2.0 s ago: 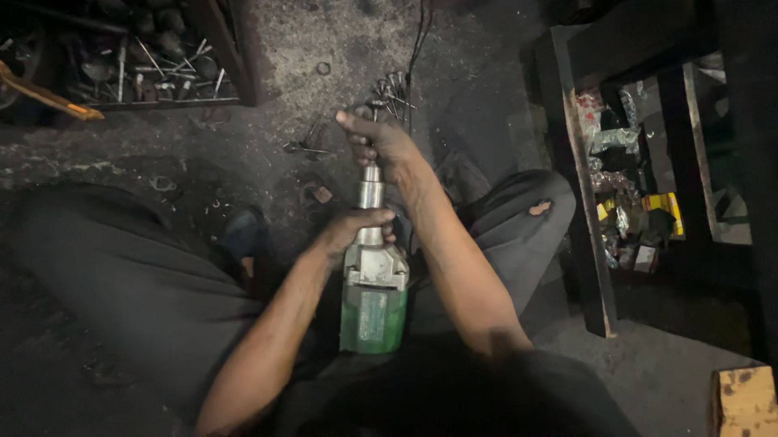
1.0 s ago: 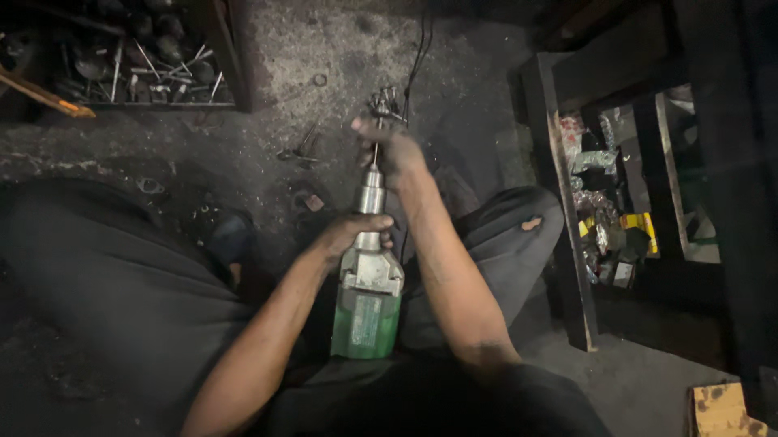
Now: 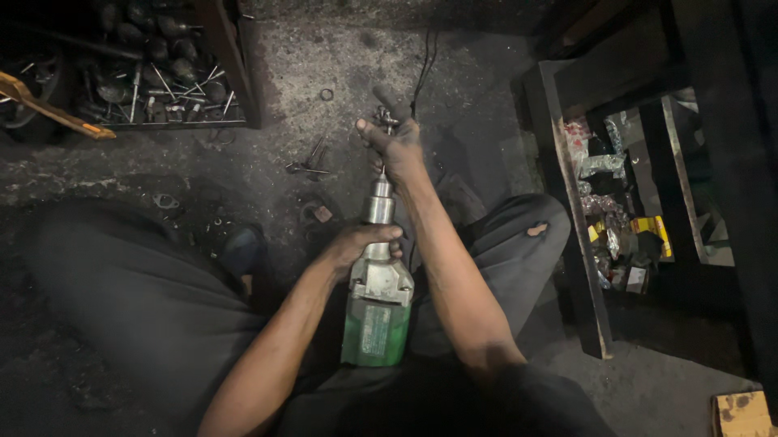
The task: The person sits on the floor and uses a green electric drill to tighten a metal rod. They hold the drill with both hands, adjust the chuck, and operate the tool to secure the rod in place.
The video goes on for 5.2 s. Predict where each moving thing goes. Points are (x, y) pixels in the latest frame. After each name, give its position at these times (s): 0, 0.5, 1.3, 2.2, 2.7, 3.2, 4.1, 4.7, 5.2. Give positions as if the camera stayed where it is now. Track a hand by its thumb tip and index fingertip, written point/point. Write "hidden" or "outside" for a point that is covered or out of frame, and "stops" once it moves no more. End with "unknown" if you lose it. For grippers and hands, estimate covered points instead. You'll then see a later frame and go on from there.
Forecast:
right hand: (359, 128)/(378, 88) (363, 126)/(396, 75) (360, 123)/(369, 78) (362, 124)/(363, 134) (363, 122)/(365, 134) (364, 118)/(366, 130) (362, 117)/(364, 126) (360, 123)/(362, 130) (364, 133)/(362, 138)

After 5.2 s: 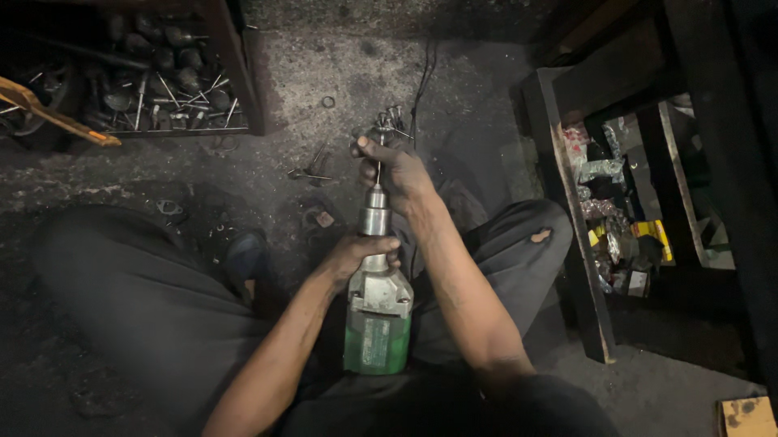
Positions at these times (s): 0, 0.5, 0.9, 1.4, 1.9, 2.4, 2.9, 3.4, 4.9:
green electric drill: (378, 299) (378, 296) (379, 299) (377, 297) (381, 301) (381, 303) (368, 298) (346, 283) (377, 315)
metal valve rod with disc head: (381, 160) (382, 152) (380, 154) (378, 152) (387, 156) (392, 159) (360, 150) (271, 178) (359, 164)
small reddish sandpaper piece: (325, 220) (325, 220) (325, 220) (325, 220) (325, 220) (325, 220) (325, 220) (325, 220) (360, 156)
left hand: (394, 243)/(393, 244) (391, 242)/(393, 244) (391, 244)/(393, 245) (390, 242)/(393, 243) (395, 247)/(399, 247) (398, 248)/(402, 250) (380, 255)/(383, 248) (338, 271)/(340, 253) (385, 256)/(388, 255)
right hand: (365, 141)/(363, 146) (367, 148)/(375, 127) (368, 147)/(374, 117) (370, 142)/(373, 109) (359, 143)/(367, 109) (363, 138)/(372, 115) (386, 135)/(377, 118) (354, 214)/(354, 205) (368, 157)/(340, 147)

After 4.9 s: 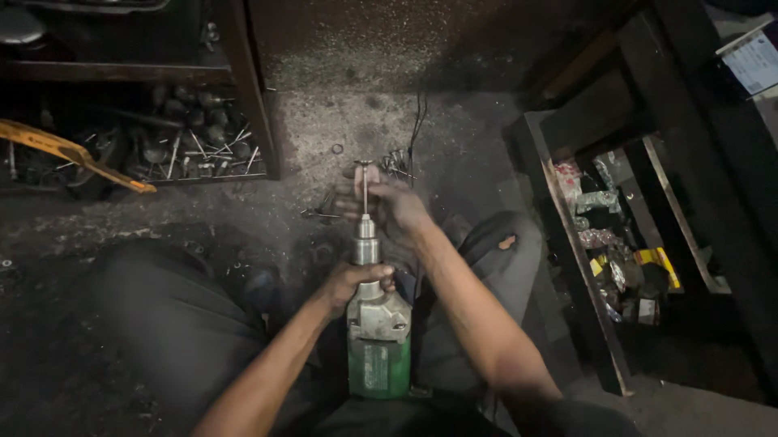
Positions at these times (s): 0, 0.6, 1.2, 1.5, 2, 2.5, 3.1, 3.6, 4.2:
right hand: (373, 183)/(349, 175) (392, 172)/(361, 170) (371, 172)/(361, 179) (368, 174)/(361, 187) (366, 177)/(358, 187) (372, 175)/(356, 180) (368, 169)/(358, 172) (358, 168)/(356, 173) (381, 178)/(362, 173)

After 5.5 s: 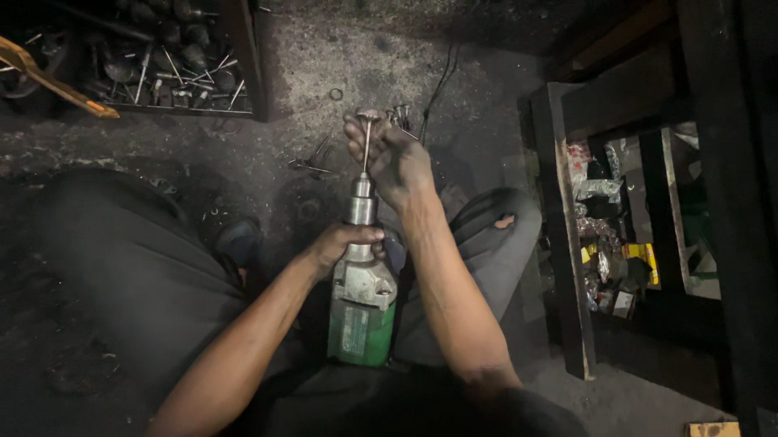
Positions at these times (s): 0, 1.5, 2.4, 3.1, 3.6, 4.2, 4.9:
small reddish sandpaper piece: (368, 118) (373, 112) hidden hidden (355, 130) (352, 132) (353, 137)
right hand: (387, 126)/(370, 115) (386, 119)/(370, 114) (366, 125)/(355, 138) (356, 126)/(349, 133) (358, 122)/(354, 128) (357, 121)/(349, 130) (356, 129)/(348, 139)

